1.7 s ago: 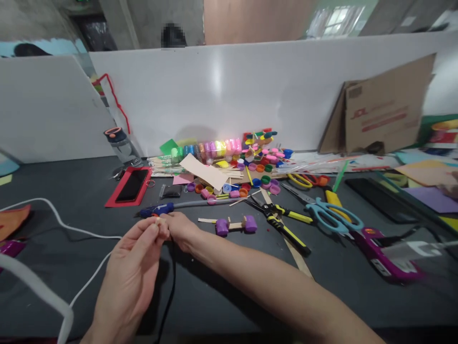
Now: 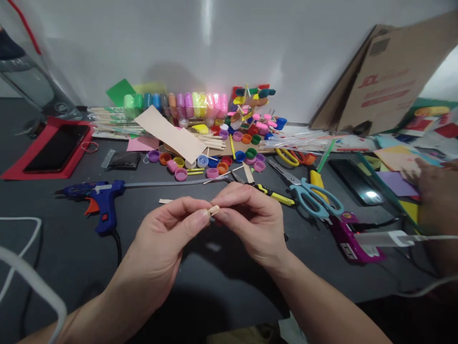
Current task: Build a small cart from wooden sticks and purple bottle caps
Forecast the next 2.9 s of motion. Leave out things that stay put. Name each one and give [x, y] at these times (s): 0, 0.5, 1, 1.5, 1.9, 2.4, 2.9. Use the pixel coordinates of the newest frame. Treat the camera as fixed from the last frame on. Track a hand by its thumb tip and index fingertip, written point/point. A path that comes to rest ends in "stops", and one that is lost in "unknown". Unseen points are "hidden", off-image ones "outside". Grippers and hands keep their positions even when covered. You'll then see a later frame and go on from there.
left hand: [224, 211]/[212, 208] [221, 210]/[210, 211] [211, 210]/[210, 211] stops

